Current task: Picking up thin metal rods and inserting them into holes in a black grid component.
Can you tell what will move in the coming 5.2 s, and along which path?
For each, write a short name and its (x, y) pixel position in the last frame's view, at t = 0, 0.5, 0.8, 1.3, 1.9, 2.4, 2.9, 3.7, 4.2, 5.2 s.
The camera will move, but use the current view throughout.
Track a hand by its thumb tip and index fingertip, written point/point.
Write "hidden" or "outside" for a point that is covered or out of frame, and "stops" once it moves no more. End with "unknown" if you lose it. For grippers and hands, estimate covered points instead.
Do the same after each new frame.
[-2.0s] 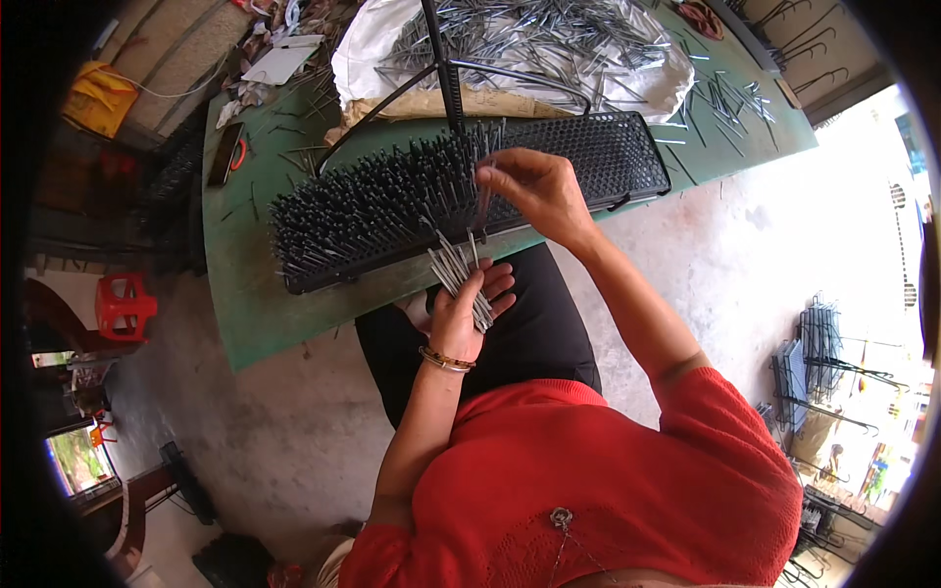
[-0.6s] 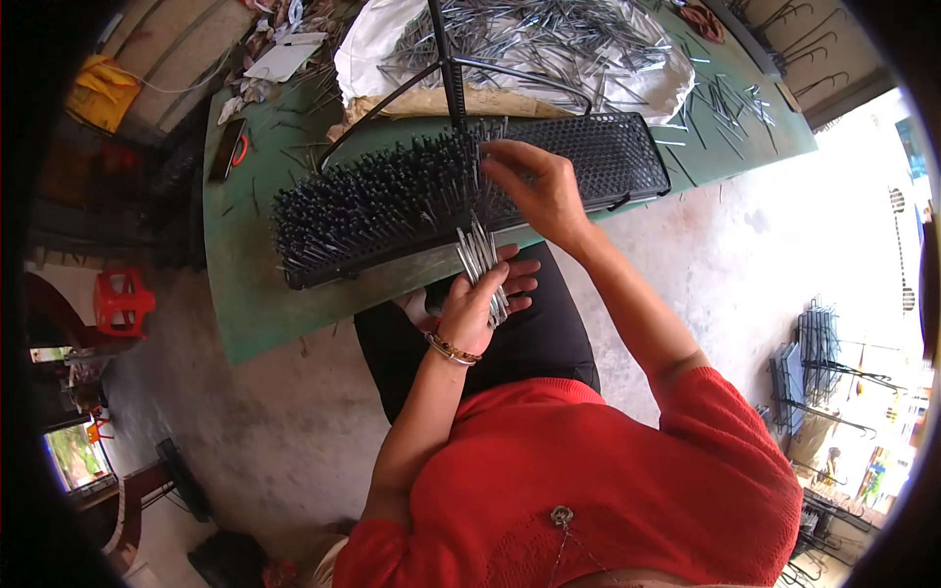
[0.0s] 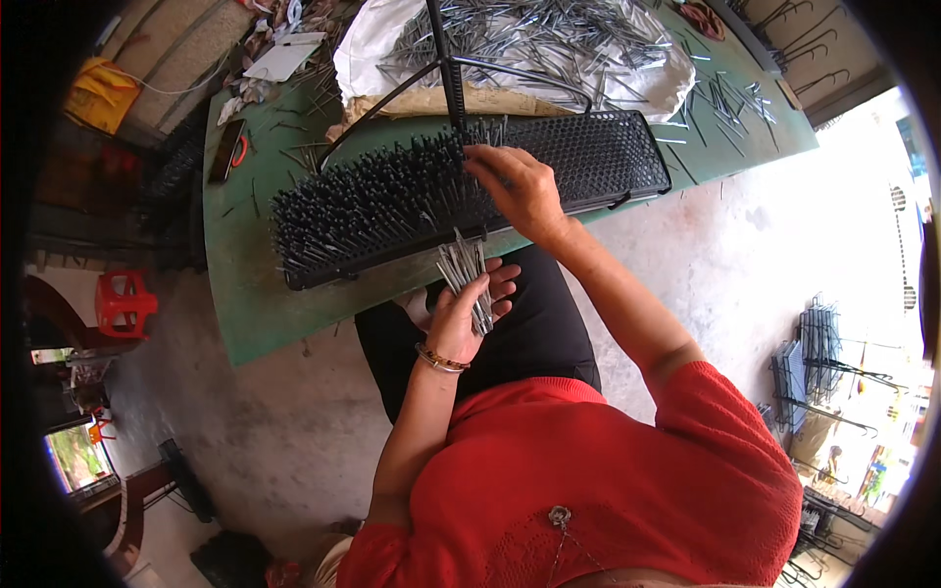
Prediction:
right hand: (475, 170)/(473, 151) (469, 229)/(475, 216) (474, 240)/(477, 237) (465, 173)/(464, 158) (467, 180)/(465, 166) (469, 184)/(468, 169) (471, 184)/(471, 169) (464, 192)/(461, 177) (453, 202)/(443, 184) (459, 192)/(455, 168)

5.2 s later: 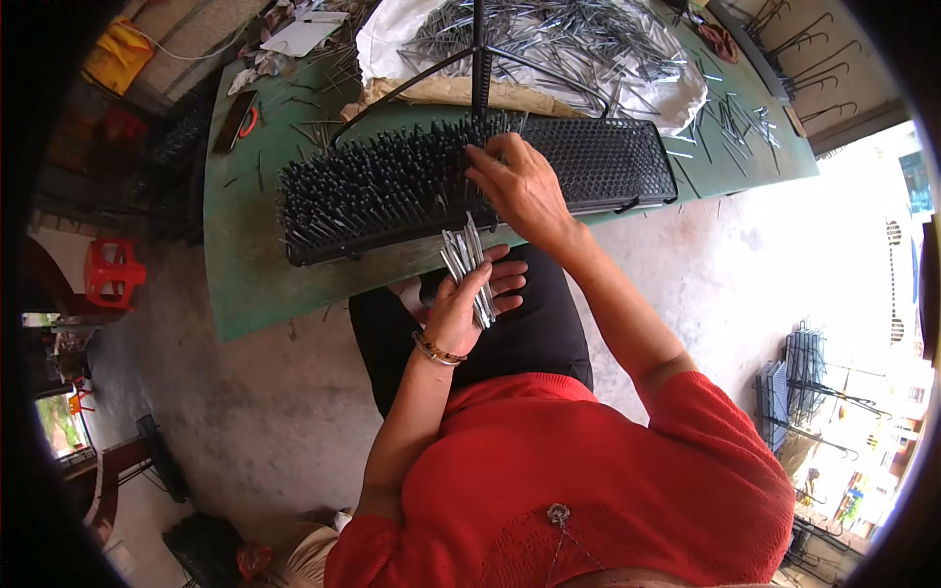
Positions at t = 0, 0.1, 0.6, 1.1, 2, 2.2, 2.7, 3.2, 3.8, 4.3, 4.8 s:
bundle of thin metal rods: (470, 270) (468, 271) (469, 281) (466, 285) (465, 286) (440, 281) (452, 277) (444, 272) (448, 290) stops
few thin metal rods: hidden hidden (493, 223) (470, 179) (465, 187) (477, 200) (478, 238) (477, 237) hidden hidden hidden
left hand: (484, 263)/(504, 250) (483, 262)/(504, 249) (489, 266)/(510, 255) (484, 268)/(501, 260) (485, 270)/(501, 261) (447, 257)/(466, 247) (472, 264)/(484, 260) (462, 258)/(471, 255) (468, 276)/(476, 265) stops
right hand: (476, 179)/(475, 156) (485, 181)/(483, 160) (495, 191)/(493, 196) (475, 165)/(478, 155) (479, 172)/(481, 158) (491, 165)/(489, 166) (482, 228)/(483, 226) (487, 218)/(484, 216) (472, 176)/(467, 150) (453, 179)/(445, 155) (451, 198)/(446, 177)

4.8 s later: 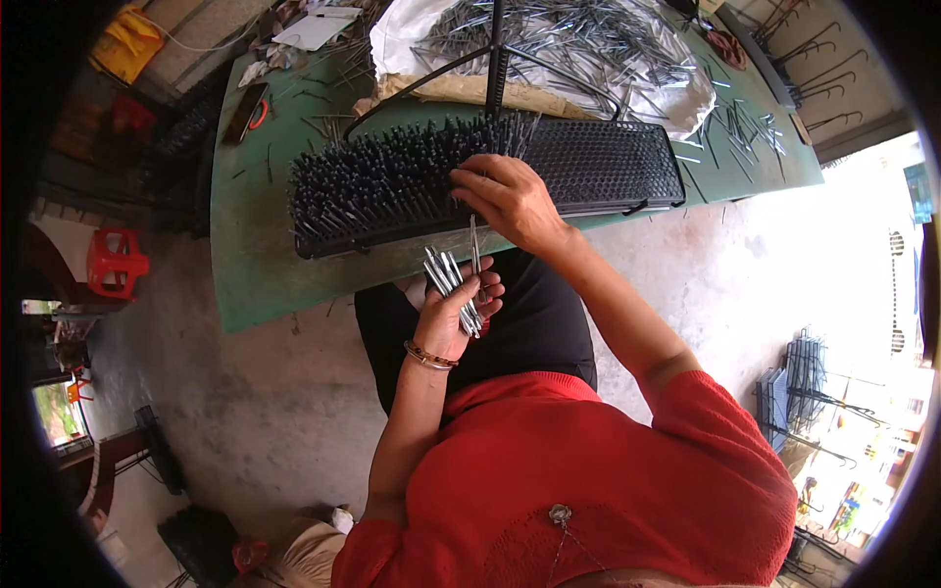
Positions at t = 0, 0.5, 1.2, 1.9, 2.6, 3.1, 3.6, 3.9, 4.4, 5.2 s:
bundle of thin metal rods: (453, 290) (464, 283) (475, 288) (481, 290) (479, 277) (520, 242) (521, 222) (526, 240) stops
few thin metal rods: hidden hidden hidden hidden hidden (543, 217) (581, 129) (555, 118) (554, 117) hidden
left hand: (474, 277)/(486, 261) (482, 266)/(498, 251) (495, 279)/(509, 269) (500, 283)/(516, 275) (499, 269)/(519, 257) (544, 230)/(561, 228) (545, 208)/(557, 206) (545, 227)/(558, 226) stops
right hand: (464, 195)/(460, 174) (494, 186)/(496, 180) (482, 180)/(482, 165) (475, 194)/(466, 170) (488, 227)/(489, 214) (548, 193)/(542, 199) (599, 103)/(590, 104) (561, 102)/(561, 95) (558, 103)/(561, 94) (547, 120)/(545, 99)

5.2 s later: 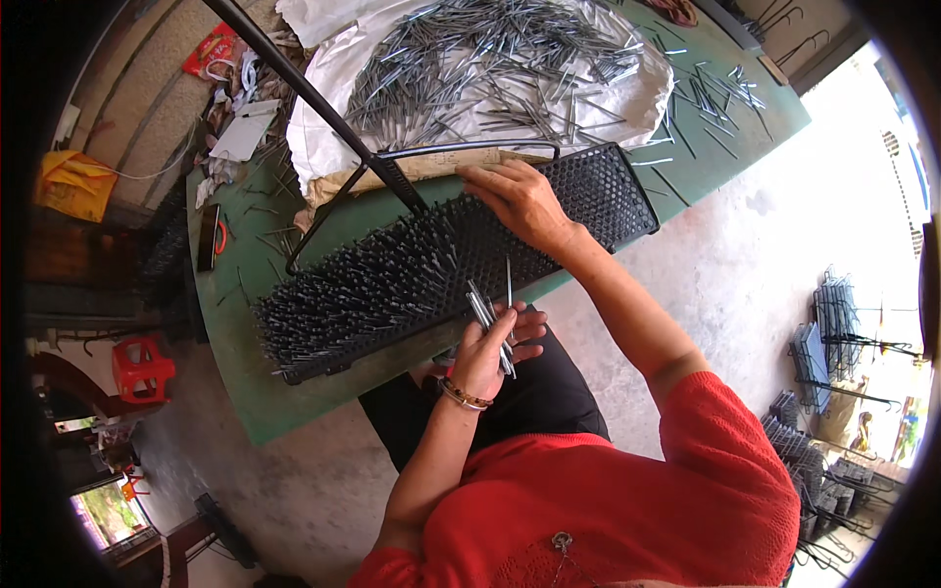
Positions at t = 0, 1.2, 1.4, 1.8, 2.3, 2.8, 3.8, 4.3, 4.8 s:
bundle of thin metal rods: (490, 326) (495, 317) (499, 317) (497, 317) (490, 312) (476, 301) (483, 318) (484, 304) (487, 305)
left hand: (509, 314)/(522, 308) (516, 302)/(533, 294) (516, 305)/(535, 299) (511, 310)/(530, 304) (504, 309)/(520, 307) (493, 315)/(505, 309) (495, 325)/(513, 318) (494, 301)/(514, 292) (496, 300)/(513, 290)
right hand: (477, 192)/(468, 170) (499, 228)/(494, 202) (476, 195)/(473, 158) (470, 186)/(466, 155) (458, 207)/(447, 182) (611, 175)/(620, 160) (529, 261)/(527, 231) (493, 281)/(492, 278) (457, 191)/(455, 180)

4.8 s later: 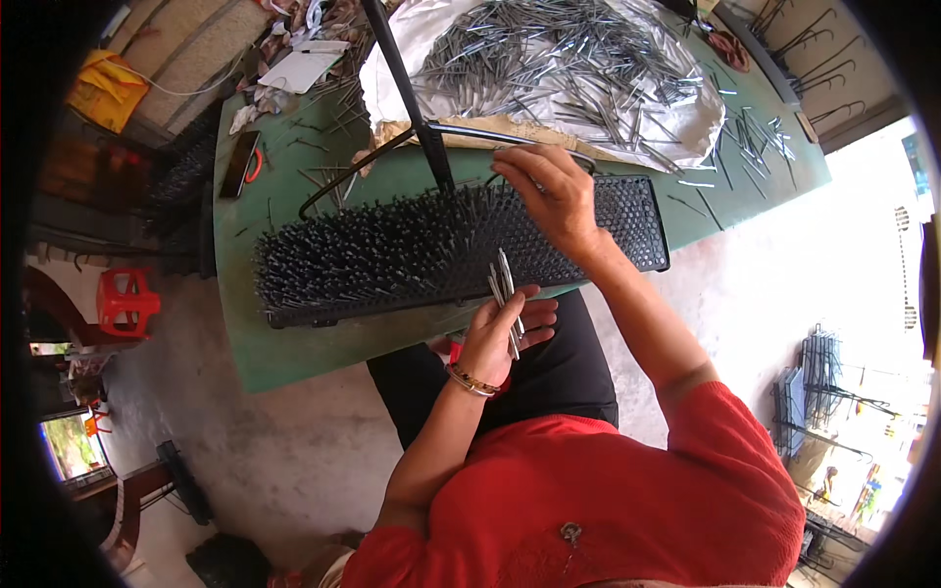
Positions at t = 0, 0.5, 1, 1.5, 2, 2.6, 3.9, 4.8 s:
bundle of thin metal rods: (506, 300) (502, 305) (505, 299) (505, 288) (518, 311) hidden (523, 312) (527, 308)
few thin metal rods: hidden hidden hidden (529, 265) (530, 181) (524, 186) hidden hidden
right hand: (505, 169)/(506, 157) (478, 188)/(480, 176) (507, 256)/(513, 250) (533, 242)/(532, 239) (541, 170)/(542, 155) (538, 175)/(535, 160) (535, 179)/(533, 154) (540, 244)/(536, 238)

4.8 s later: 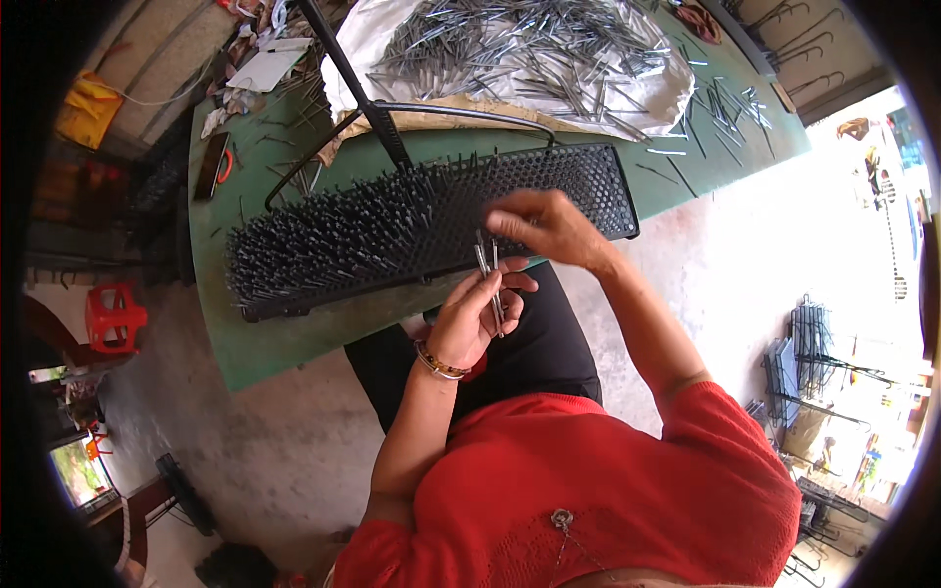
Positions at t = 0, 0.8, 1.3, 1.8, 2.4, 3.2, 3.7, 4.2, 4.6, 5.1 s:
bundle of thin metal rods: (490, 284) (487, 286) (490, 289) (490, 289) (489, 286) (490, 250) hidden hidden hidden hidden
left hand: (493, 270)/(523, 264) (488, 272)/(507, 262) (486, 282)/(506, 268) (487, 282)/(509, 268) (487, 278)/(509, 266) (487, 262)/(502, 246) (486, 257)/(488, 230) stops
right hand: (499, 218)/(497, 213) (478, 139)/(482, 131) (462, 144)/(466, 131) (460, 163)/(456, 143) (462, 161)/(458, 145) (492, 218)/(487, 211) (491, 140)/(491, 122) (482, 160)/(479, 143) (492, 166)/(476, 149) (511, 170)/(503, 148)

